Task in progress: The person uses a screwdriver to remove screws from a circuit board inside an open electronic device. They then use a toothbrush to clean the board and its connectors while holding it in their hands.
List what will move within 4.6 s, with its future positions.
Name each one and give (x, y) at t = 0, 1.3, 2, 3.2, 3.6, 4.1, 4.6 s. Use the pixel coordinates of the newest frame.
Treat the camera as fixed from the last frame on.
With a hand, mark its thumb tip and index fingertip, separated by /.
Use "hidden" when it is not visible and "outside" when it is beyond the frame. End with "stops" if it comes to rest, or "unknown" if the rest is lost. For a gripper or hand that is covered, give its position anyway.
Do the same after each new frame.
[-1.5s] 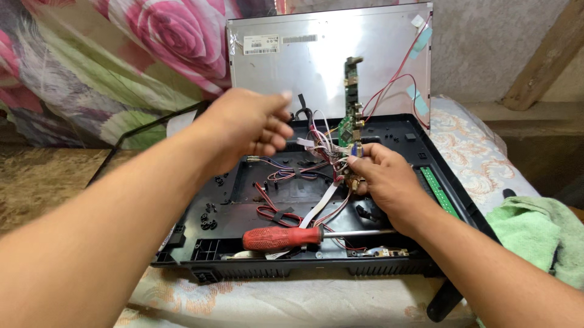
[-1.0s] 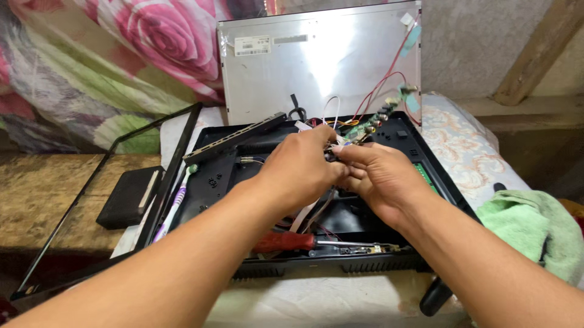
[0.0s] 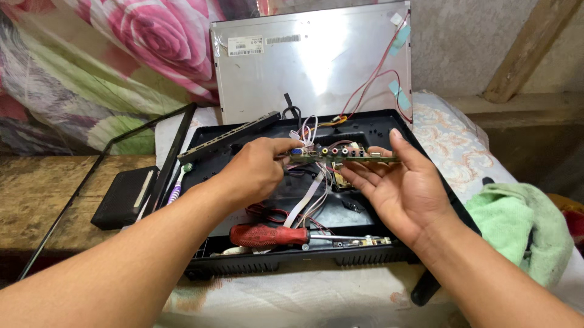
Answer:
long green circuit board with ports: (343, 156) (327, 164) (330, 165) (333, 166) (331, 163) (337, 160) (332, 160)
purple and white toothbrush: (174, 193) (174, 193) (178, 205) (168, 214) (161, 227) (311, 204) (313, 217)
left hand: (281, 162)/(300, 148) (186, 190)/(177, 192) (178, 214)/(153, 214) (177, 208)/(156, 214) (172, 195)/(173, 211) (305, 183)/(304, 199) (308, 196)/(316, 192)
right hand: (397, 128)/(372, 148) (389, 134)/(350, 154) (389, 134)/(353, 156) (394, 133)/(364, 155) (397, 131)/(364, 153) (406, 127)/(369, 145) (401, 131)/(369, 145)

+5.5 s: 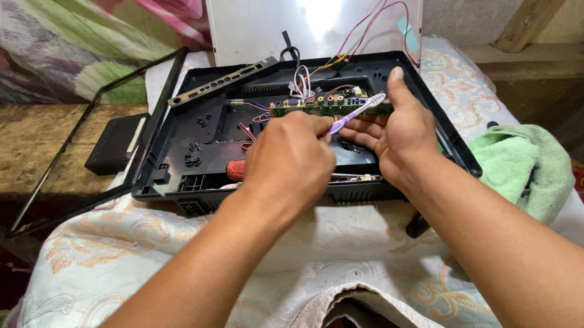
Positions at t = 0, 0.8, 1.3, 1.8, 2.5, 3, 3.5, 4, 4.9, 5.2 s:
purple and white toothbrush: (337, 127) (293, 125) (283, 122) (310, 125) (304, 94) (273, 102) (288, 108) (280, 111) (293, 123) (252, 104)
left hand: (325, 132)/(333, 121) (284, 138)/(293, 130) (274, 128)/(283, 116) (291, 135)/(304, 133) (277, 97)/(292, 95) (260, 102)/(268, 92) (275, 114)/(280, 107) (271, 115)/(273, 109) (280, 122)/(287, 113) (242, 107)/(250, 103)
right hand: (399, 69)/(365, 93) (403, 67)/(367, 92) (412, 69)/(379, 94) (409, 67)/(368, 91) (390, 78)/(363, 97) (389, 82)/(360, 99) (390, 77)/(361, 99) (388, 75)/(357, 99) (408, 65)/(380, 93) (409, 68)/(387, 91)

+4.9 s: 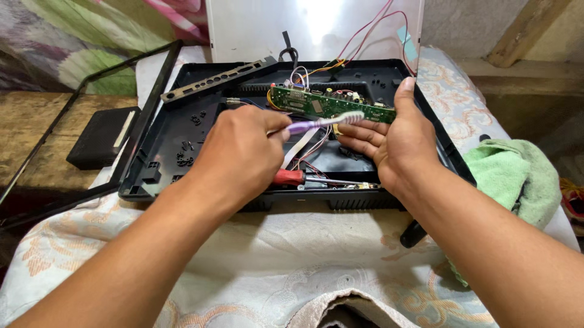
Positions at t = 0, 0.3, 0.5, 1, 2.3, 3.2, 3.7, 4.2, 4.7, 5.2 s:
long green circuit board with ports: (333, 106) (333, 105) (333, 107) (331, 110) (323, 102) (306, 101) (306, 101) (303, 111) stops
purple and white toothbrush: (297, 128) (256, 106) (246, 112) (237, 113) (294, 117) (312, 139) (323, 141) (318, 142) (304, 127) (307, 133)
left hand: (285, 127)/(291, 117) (246, 109)/(253, 104) (237, 118)/(242, 111) (233, 111)/(236, 103) (281, 127)/(298, 113) (294, 157)/(308, 130) (307, 154)/(324, 136) (308, 150)/(322, 139) (302, 129)/(322, 125) (287, 149)/(304, 129)
right hand: (414, 77)/(382, 101) (414, 80)/(389, 101) (411, 80)/(384, 102) (407, 81)/(368, 107) (384, 93)/(363, 108) (350, 117)/(341, 120) (351, 114)/(339, 121) (339, 124)/(333, 126) (342, 114)/(338, 123) (338, 118)/(343, 122)

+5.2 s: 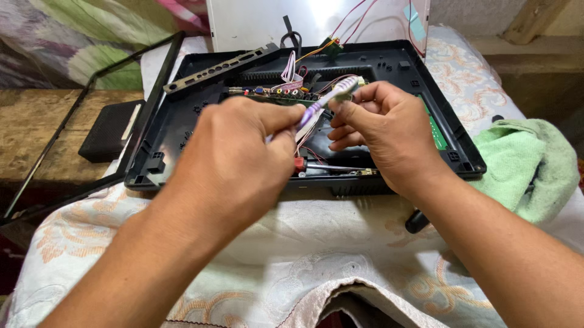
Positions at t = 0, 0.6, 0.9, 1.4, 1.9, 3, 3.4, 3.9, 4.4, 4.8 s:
long green circuit board with ports: (297, 97) (305, 91) (305, 94) (308, 92) (310, 90) (310, 101) (311, 104) (310, 102) (309, 101) (307, 96)
purple and white toothbrush: (304, 117) (306, 132) (276, 118) (274, 113) (281, 113) (256, 112) (258, 117) (277, 118) (261, 116) (252, 107)
left hand: (283, 133)/(301, 113) (289, 148)/(299, 130) (267, 125)/(277, 108) (251, 139)/(260, 131) (274, 119)/(283, 106) (237, 130)/(252, 116) (237, 136)/(251, 132) (259, 131)/(275, 118) (242, 126)/(254, 112) (241, 121)/(247, 102)
right hand: (337, 102)/(343, 107) (352, 103)/(341, 118) (353, 101)/(343, 115) (362, 102)/(349, 109) (357, 96)/(350, 109) (348, 100)/(341, 103) (343, 102)/(339, 98) (347, 103)/(340, 100) (346, 96)/(344, 98) (348, 88)/(349, 103)

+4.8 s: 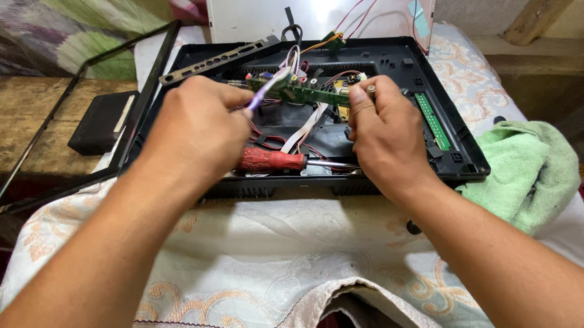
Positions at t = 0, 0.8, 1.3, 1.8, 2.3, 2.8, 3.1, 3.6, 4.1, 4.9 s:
long green circuit board with ports: (310, 93) (327, 76) (331, 83) (330, 87) (322, 93) (321, 102) (321, 102) (324, 98) (321, 95) (325, 85)
purple and white toothbrush: (254, 103) (273, 92) (276, 95) (246, 88) (273, 99) (237, 117) (233, 113) (236, 104) (242, 71) (236, 71)
left hand: (242, 117)/(248, 98) (267, 103)/(271, 91) (268, 105)/(273, 98) (242, 96)/(248, 96) (261, 109)/(267, 106) (226, 127)/(232, 124) (225, 122)/(232, 121) (224, 102)/(233, 118) (257, 71)/(257, 89) (260, 82)/(260, 88)
right hand: (353, 86)/(352, 102) (392, 75)/(383, 102) (392, 82)/(382, 105) (384, 98)/(377, 104) (383, 100)/(373, 97) (373, 105)/(365, 103) (376, 100)/(366, 104) (379, 101)/(370, 99) (377, 97)/(368, 95) (384, 52)/(364, 78)

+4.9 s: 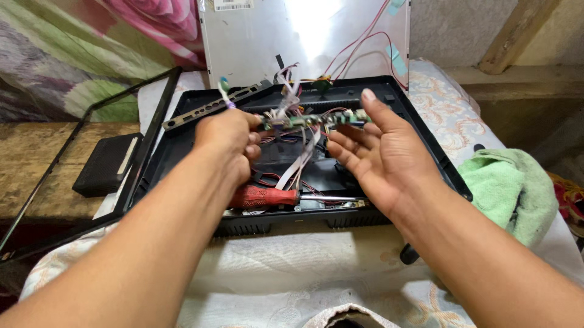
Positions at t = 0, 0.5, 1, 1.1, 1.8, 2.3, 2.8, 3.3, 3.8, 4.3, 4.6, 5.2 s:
long green circuit board with ports: (316, 119) (335, 133) (327, 143) stops
purple and white toothbrush: (232, 108) (276, 112) (267, 126) (262, 107) (275, 141) (275, 123) (276, 143) (270, 147) (266, 144) (280, 152) (265, 144) (277, 149)
left hand: (254, 116)/(255, 122) (270, 115)/(269, 138) (251, 134)/(248, 137) (259, 111)/(247, 123) (264, 144)/(266, 149) (267, 130)/(266, 143) (263, 148)/(263, 157) (258, 149)/(250, 158) (260, 152)/(251, 158) (278, 157)/(263, 166) (261, 149)/(253, 156) (273, 154)/(263, 167)
right hand: (366, 92)/(351, 113) (351, 124)/(344, 129) (329, 138)/(337, 142) (326, 140)/(334, 140) (327, 139)/(335, 139) (327, 138)/(334, 140) (325, 138)/(334, 140) (326, 139)/(333, 142) (325, 143)/(332, 142) (325, 143)/(331, 142) (325, 143)/(331, 143) (327, 136)/(334, 142)

